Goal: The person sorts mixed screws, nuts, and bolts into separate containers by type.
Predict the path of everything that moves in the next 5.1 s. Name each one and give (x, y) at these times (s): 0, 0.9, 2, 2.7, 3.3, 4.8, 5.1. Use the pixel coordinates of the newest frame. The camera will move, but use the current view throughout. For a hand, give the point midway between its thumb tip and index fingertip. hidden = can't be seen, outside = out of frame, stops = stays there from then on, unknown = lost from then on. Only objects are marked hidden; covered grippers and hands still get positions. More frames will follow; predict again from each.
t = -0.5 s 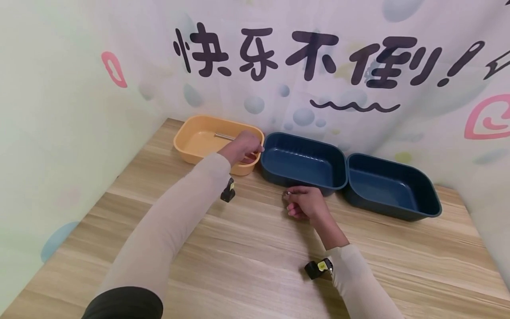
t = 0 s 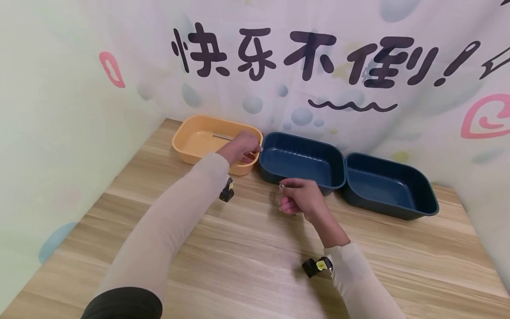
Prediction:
small silver nut: (282, 187) (301, 167) (312, 162) (299, 178) stops
right hand: (279, 186) (298, 166) (311, 160) (308, 163) (304, 171) (292, 207) (291, 211)

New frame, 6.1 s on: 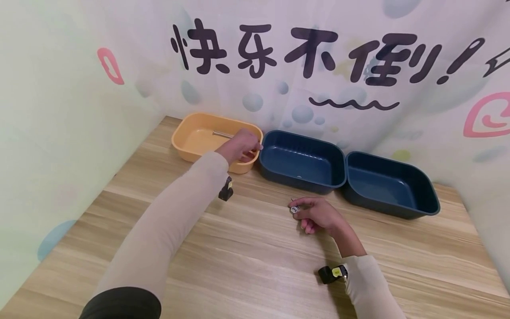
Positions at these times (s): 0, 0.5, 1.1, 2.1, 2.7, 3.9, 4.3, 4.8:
large silver hex nut: (295, 209) (293, 200) (298, 175) hidden hidden (315, 165) stops
left hand: (260, 146) (261, 145) (261, 144) (261, 145) (261, 145) (270, 121) (299, 175) (295, 196)
right hand: (290, 211) (290, 201) (295, 175) (308, 160) (307, 161) (365, 139) (406, 135) (435, 150)

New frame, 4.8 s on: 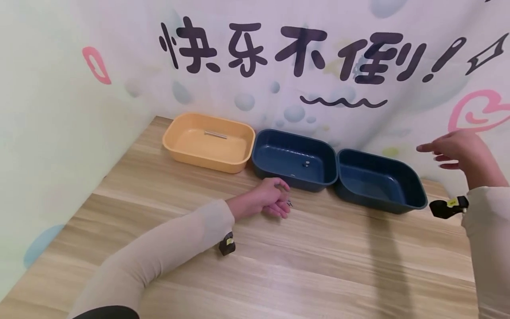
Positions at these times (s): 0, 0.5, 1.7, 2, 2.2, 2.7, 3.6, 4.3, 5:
small metal screw: (290, 203) (290, 203) (290, 203) (290, 203) (290, 200) (300, 202) (356, 183) (360, 175) hidden
left hand: (287, 194) (287, 199) (288, 202) (289, 203) (289, 202) (304, 201) (358, 180) (361, 172) (367, 176)
right hand: (422, 146) (427, 167) (417, 182) stops

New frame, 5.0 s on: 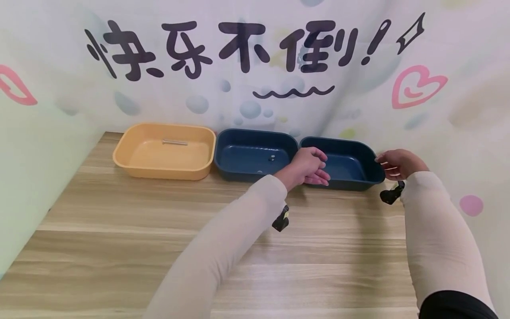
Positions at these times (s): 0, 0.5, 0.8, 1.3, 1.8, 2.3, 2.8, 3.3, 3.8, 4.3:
left hand: (325, 162) (322, 165) (318, 167) (302, 182) (283, 192) (267, 196) (260, 201) stops

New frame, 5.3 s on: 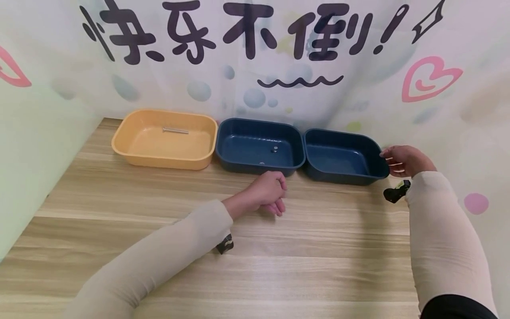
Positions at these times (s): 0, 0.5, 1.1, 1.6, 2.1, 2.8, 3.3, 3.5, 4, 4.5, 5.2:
small metal screw: (284, 191) (299, 185) (311, 167) (318, 159) (324, 158) hidden hidden hidden hidden hidden hidden
left hand: (285, 192) (301, 184) (310, 166) (316, 158) (321, 157) (317, 156) (317, 157) (316, 157) (309, 159) (294, 169) (277, 181)

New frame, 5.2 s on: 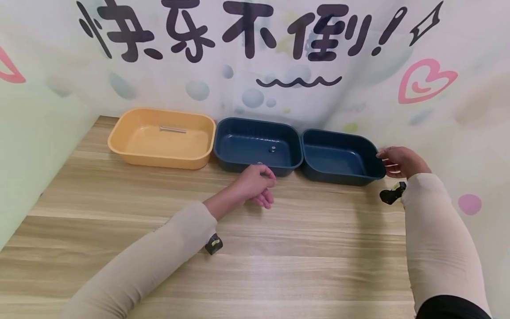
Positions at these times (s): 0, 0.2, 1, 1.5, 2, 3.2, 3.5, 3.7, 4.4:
left hand: (276, 181) (271, 183) (262, 194) stops

